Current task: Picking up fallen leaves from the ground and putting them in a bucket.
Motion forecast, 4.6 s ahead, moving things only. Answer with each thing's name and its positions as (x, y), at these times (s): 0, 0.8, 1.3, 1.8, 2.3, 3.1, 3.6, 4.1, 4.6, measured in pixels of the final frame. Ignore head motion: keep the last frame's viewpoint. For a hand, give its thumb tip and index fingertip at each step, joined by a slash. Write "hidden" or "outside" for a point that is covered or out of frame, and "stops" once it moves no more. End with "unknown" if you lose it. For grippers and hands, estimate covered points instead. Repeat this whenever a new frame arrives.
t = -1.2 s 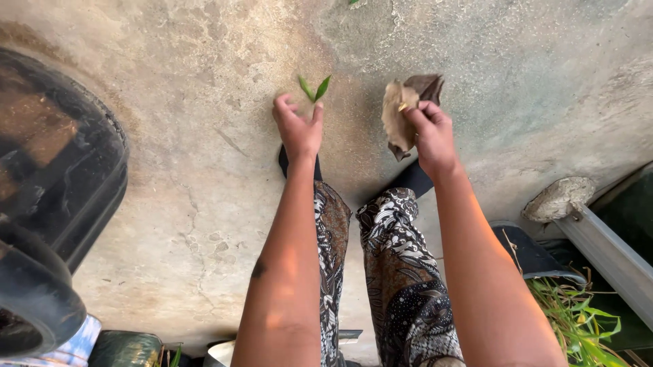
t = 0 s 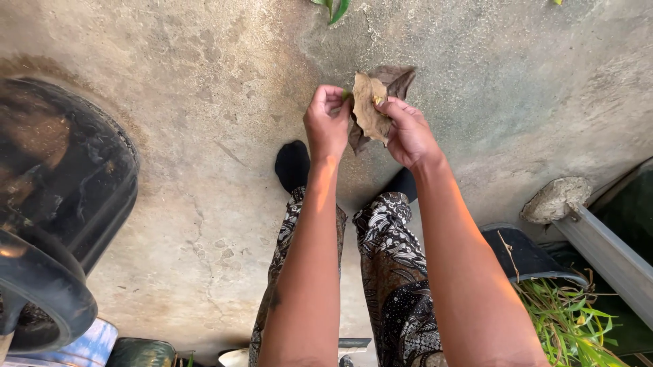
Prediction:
bunch of dry brown leaves: (375, 104) (415, 89) (410, 65) (394, 65) (426, 198) outside outside outside outside
small green leaf sprig: (334, 8) outside (358, 47) (387, 59) (407, 225) outside outside outside outside
left hand: (349, 98)/(345, 94) (340, 5)/outside (366, 55)/(361, 54) (388, 68)/(377, 65) (412, 230)/(411, 220) outside outside outside outside
right hand: (381, 102)/(373, 98) (423, 86)/(412, 83) (416, 64)/(408, 58) (397, 68)/(391, 69) (429, 213)/(422, 211) outside outside outside outside

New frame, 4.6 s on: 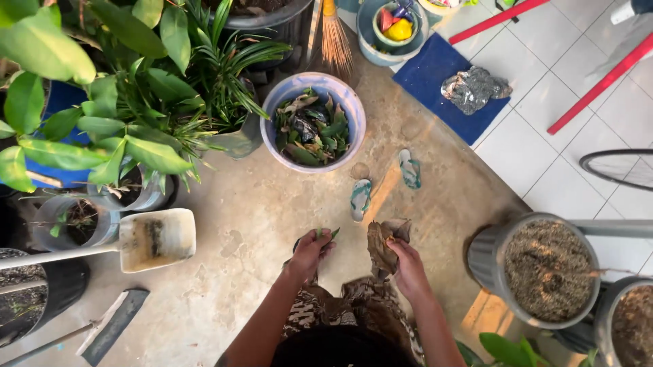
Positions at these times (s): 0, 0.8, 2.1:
bunch of dry brown leaves: (386, 243) (355, 113) (304, 82)
small green leaf sprig: (326, 236) (316, 143) hidden
left hand: (328, 236)/(329, 233) (324, 136)/(322, 143) (335, 98)/(336, 100)
right hand: (393, 242)/(387, 238) (354, 120)/(355, 122) (334, 77)/(337, 78)

